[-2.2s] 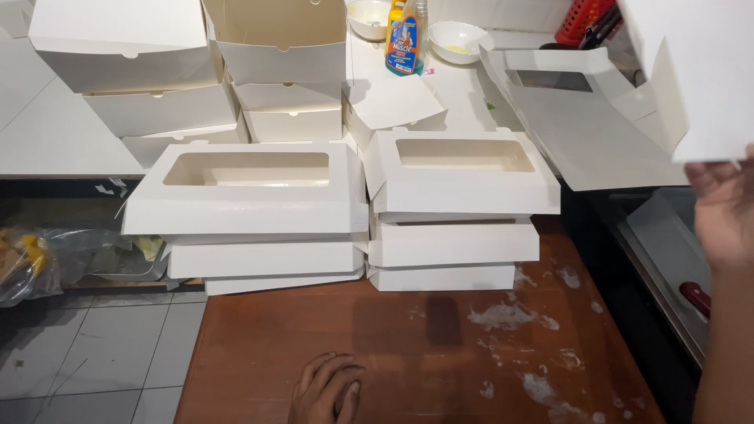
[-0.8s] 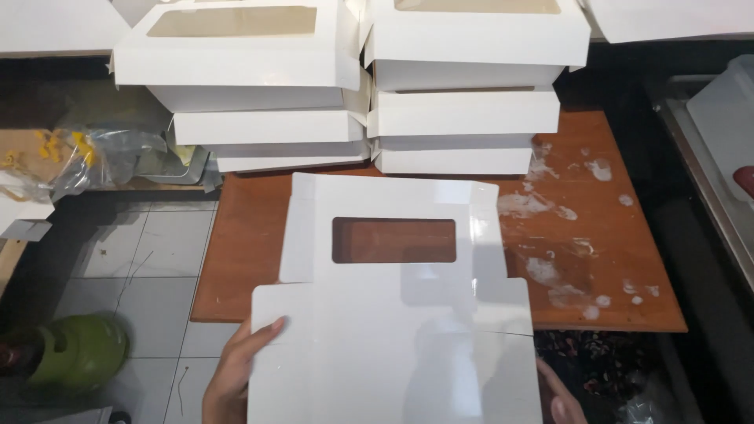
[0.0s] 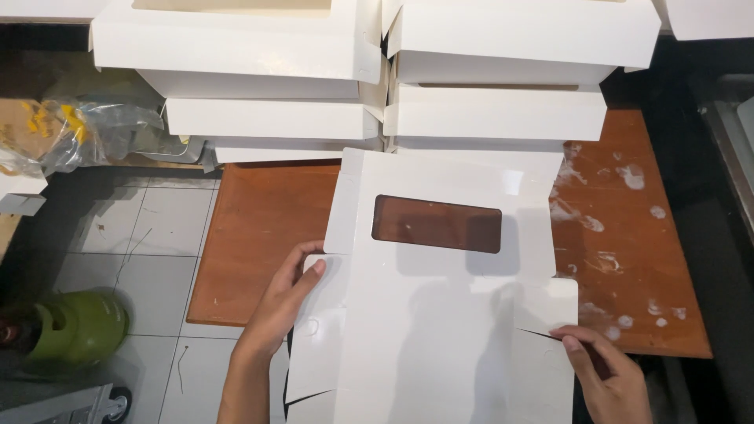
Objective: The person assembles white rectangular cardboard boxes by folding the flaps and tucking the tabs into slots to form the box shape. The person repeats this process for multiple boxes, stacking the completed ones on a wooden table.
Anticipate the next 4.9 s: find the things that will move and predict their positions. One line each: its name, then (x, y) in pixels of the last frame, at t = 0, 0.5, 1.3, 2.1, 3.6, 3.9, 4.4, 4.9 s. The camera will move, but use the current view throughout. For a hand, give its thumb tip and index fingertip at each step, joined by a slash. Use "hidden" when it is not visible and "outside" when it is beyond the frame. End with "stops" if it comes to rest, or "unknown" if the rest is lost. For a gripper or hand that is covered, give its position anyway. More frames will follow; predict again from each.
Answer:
white cardboard window box: (434, 300) (436, 289) (421, 292) (420, 266) (427, 260) (446, 244) (467, 287) (462, 276)
left hand: (321, 259)/(331, 250) (331, 244)/(347, 222) (322, 236)/(310, 243) (322, 195)/(335, 182) (337, 209)/(332, 190) (347, 210)/(333, 144) (382, 148)/(411, 210) (409, 201)/(414, 207)
right hand: (567, 335)/(556, 340) (560, 247)/(564, 226) (545, 223)/(541, 205) (530, 216)/(538, 199) (558, 214)/(549, 204) (574, 220)/(566, 217) (597, 225)/(588, 223) (571, 229)/(564, 239)

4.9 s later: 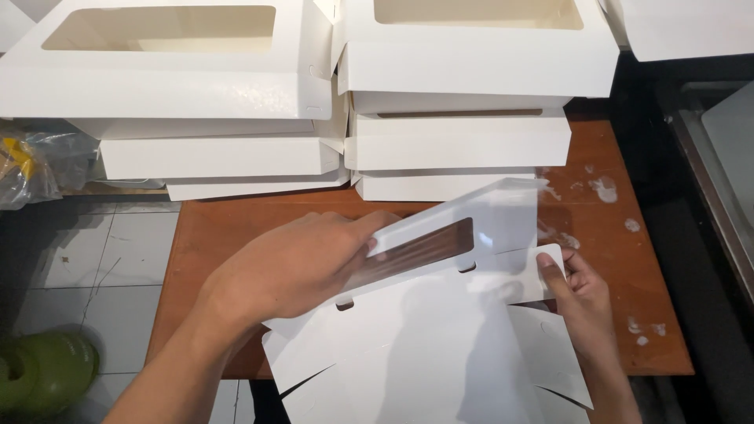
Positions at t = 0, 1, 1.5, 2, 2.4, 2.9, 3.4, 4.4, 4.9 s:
white cardboard window box: (430, 318) (408, 322) (410, 314) (409, 322) (445, 341) (415, 330) (408, 295) (394, 305) (393, 307)
left hand: (363, 248)/(371, 251) (415, 211)/(419, 227) (399, 205)/(407, 220) (399, 227)/(432, 225) (448, 389)/(472, 290) (238, 323)/(253, 296) (284, 280)/(300, 273) (275, 261)/(280, 256) (274, 259)/(280, 264)
right hand: (541, 256)/(536, 264) (516, 267)/(507, 252) (512, 260)/(507, 248) (505, 253)/(495, 241) (516, 251)/(503, 250) (518, 259)/(510, 248) (525, 254)/(520, 246) (493, 262)/(499, 224) (498, 256)/(499, 226)

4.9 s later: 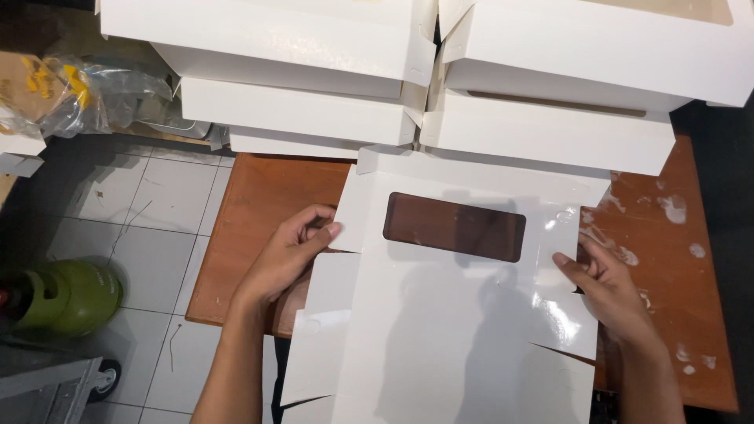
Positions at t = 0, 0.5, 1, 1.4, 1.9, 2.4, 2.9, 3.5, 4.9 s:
white cardboard window box: (445, 294) (439, 305) (437, 305) (437, 303) (445, 333) (480, 385) (476, 317) (476, 276) (485, 280)
left hand: (338, 226)/(341, 232) (357, 249)/(362, 219) (360, 246)/(356, 214) (361, 248)/(359, 211) (365, 319)/(376, 275) (376, 413)/(386, 315) (395, 271)/(420, 238) (386, 240)/(401, 183) (360, 237)/(357, 220)
right hand: (559, 260)/(561, 229) (605, 249)/(577, 289) (549, 341)/(547, 297) (522, 314)/(547, 255) (534, 351)/(527, 289) (556, 410)/(557, 327) (569, 300)/(597, 233) (574, 281)/(600, 228) (393, 227)/(389, 224)

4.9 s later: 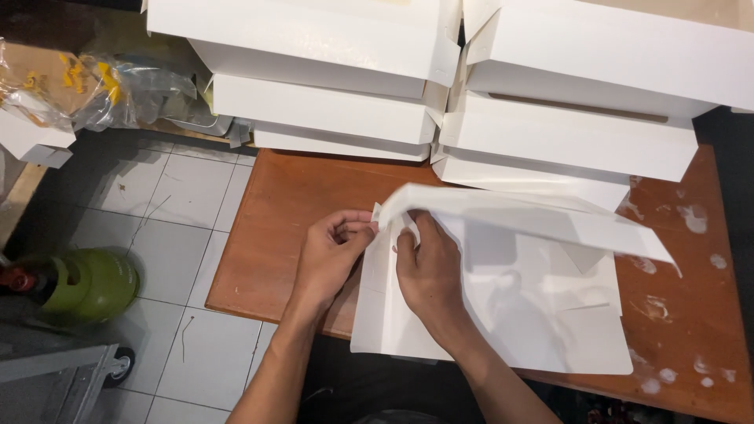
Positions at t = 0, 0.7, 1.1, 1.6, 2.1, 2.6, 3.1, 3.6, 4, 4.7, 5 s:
white cardboard window box: (501, 280) (501, 270) (501, 275) (500, 272) (500, 273) (500, 272) (499, 277) (498, 272) (490, 269) (498, 271) (506, 268)
left hand: (378, 233)/(375, 217) (384, 235)/(373, 210) (386, 235)/(379, 215) (383, 233)/(378, 211) (387, 231)/(380, 213) (386, 232)/(379, 214) (388, 230)/(380, 216) (386, 229)/(376, 216) (382, 229)/(371, 219) (387, 222)/(376, 217) (393, 221)/(382, 218)
right hand: (411, 225)/(406, 222) (397, 243)/(397, 230) (403, 234)/(401, 237) (407, 232)/(405, 229) (411, 230)/(407, 228) (412, 227)/(410, 226) (401, 231)/(406, 230) (400, 227)/(402, 234) (399, 227)/(403, 226) (383, 266)/(394, 241) (400, 252)/(403, 240)

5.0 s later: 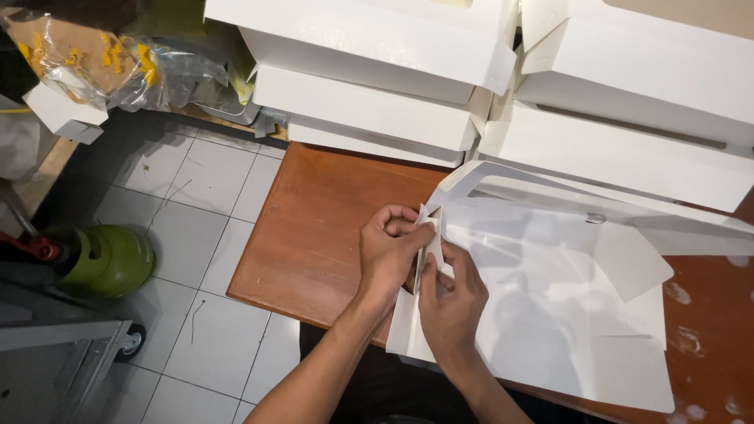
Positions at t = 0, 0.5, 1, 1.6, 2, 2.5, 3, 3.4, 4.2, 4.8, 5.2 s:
white cardboard window box: (544, 285) (550, 294) (549, 299) (555, 292) (556, 297) (559, 296) (564, 287) (559, 285) (559, 284) (552, 283) (539, 277)
left hand: (429, 226)/(417, 223) (437, 226)/(424, 224) (435, 237)/(423, 224) (444, 251)/(432, 227) (441, 245)/(428, 223) (439, 233)/(426, 223) (452, 232)/(438, 236) (451, 223)/(440, 240) (457, 216)/(447, 237) (461, 227)/(431, 235) (662, 325)/(620, 310)
right hand: (433, 259)/(437, 247) (432, 259)/(437, 245) (453, 226)/(447, 220) (445, 229)/(439, 232) (445, 233)/(440, 234) (446, 229)/(439, 233) (460, 228)/(453, 230) (460, 227)/(452, 228) (467, 230)/(459, 228) (693, 319)/(688, 306) (668, 322)/(665, 304)

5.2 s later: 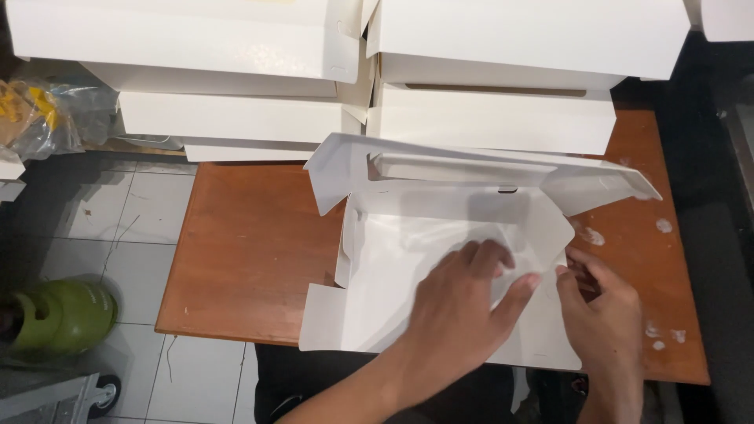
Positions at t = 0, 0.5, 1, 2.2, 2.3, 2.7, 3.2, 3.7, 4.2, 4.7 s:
white cardboard window box: (454, 250) (442, 267) (444, 277) (442, 277) (443, 275) (442, 272) (443, 267) (435, 274) (421, 275) (425, 273)
left hand: (534, 277)/(507, 269) (547, 251)/(538, 252) (527, 265)/(522, 281) (541, 258)/(550, 250) (535, 259)/(538, 267) (547, 256)/(547, 263) (551, 258)/(534, 236) (550, 252)/(548, 251) (527, 286)/(533, 253) (520, 281)/(523, 276)
right hand: (565, 270)/(566, 252) (567, 279)/(560, 254) (561, 254)/(554, 249) (547, 245)/(545, 242) (546, 241)/(544, 239) (544, 241)/(541, 242) (544, 232)/(541, 235) (548, 247)/(527, 247) (529, 263)/(540, 309) (532, 261)/(528, 274)

